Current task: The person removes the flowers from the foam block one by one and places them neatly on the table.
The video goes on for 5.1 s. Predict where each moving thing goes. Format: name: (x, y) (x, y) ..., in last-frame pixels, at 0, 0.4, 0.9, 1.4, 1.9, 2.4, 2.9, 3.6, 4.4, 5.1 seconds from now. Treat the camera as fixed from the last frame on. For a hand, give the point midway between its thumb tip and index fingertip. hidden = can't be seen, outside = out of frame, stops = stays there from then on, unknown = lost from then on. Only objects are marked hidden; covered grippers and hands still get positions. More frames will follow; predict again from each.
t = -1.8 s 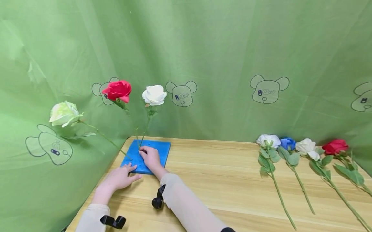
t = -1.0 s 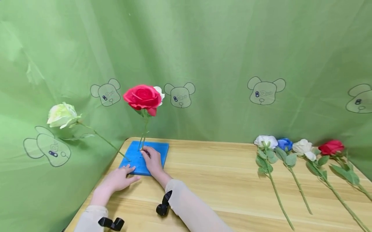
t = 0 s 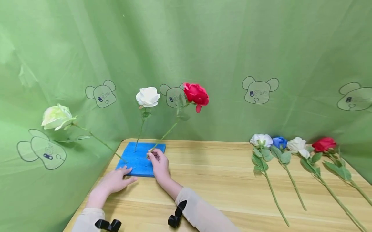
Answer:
red artificial rose: (177, 122) (184, 123) (193, 125) (207, 128) (226, 133) (236, 139) (242, 148) (243, 162) (247, 165) (248, 165)
right hand: (158, 152) (164, 156) (173, 166) (190, 175) (211, 180) (224, 187) (237, 192) (249, 201) (258, 201) (264, 203)

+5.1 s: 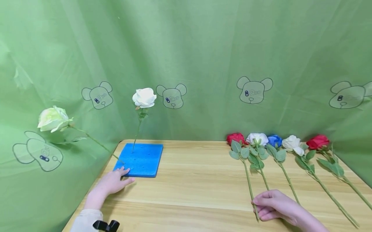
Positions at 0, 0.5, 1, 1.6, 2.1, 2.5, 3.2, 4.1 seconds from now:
right hand: (260, 200) (262, 194) (246, 177) (224, 165) (202, 159) (186, 151) (166, 149) (150, 148)

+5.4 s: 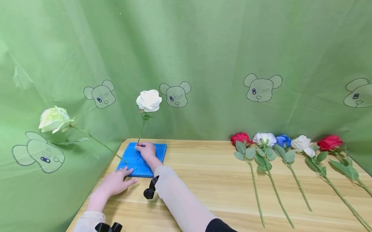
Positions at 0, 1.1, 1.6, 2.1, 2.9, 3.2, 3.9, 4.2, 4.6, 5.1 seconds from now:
white artificial rose: (144, 122) (150, 121) (160, 120) (166, 119) (180, 128) (184, 130) (192, 140) (195, 144) (202, 150) (212, 157)
right hand: (146, 145) (147, 143) (151, 143) (155, 146) (163, 154) (166, 158) (175, 173) (181, 180) (191, 186) (205, 190)

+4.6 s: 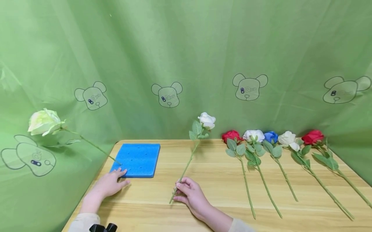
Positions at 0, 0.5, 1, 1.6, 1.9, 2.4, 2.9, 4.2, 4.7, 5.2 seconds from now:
white artificial rose: (195, 148) (204, 155) (213, 159) (220, 161) (223, 162) stops
right hand: (185, 184) (198, 186) (211, 186) (224, 187) (231, 188) (237, 187) (241, 183) (201, 159) (186, 157) (171, 156)

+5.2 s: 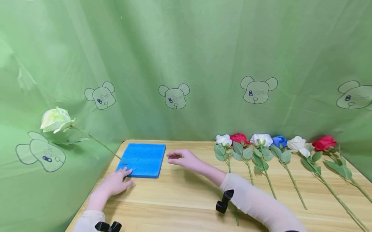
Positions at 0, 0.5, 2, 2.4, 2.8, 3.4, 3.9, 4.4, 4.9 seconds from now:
pale green artificial rose: (81, 130) (81, 130) (81, 130) (81, 130) (81, 131) (100, 121) (126, 116) (143, 117) (152, 118)
right hand: (177, 158) (162, 154) (141, 154) (135, 157) (132, 159) (133, 157) (136, 154) (141, 152) (145, 153)

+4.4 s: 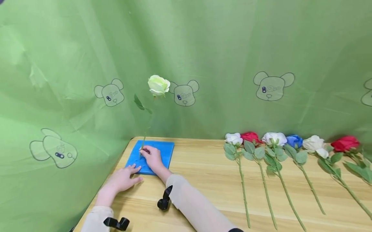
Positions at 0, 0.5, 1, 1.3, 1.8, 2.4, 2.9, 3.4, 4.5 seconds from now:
pale green artificial rose: (152, 114) (160, 115) (169, 117) (175, 118) (184, 123) (189, 132) (197, 142) (204, 151) (208, 165)
right hand: (150, 149) (153, 151) (158, 153) (161, 156) (167, 164) (175, 180) (187, 191) (196, 196) (209, 199)

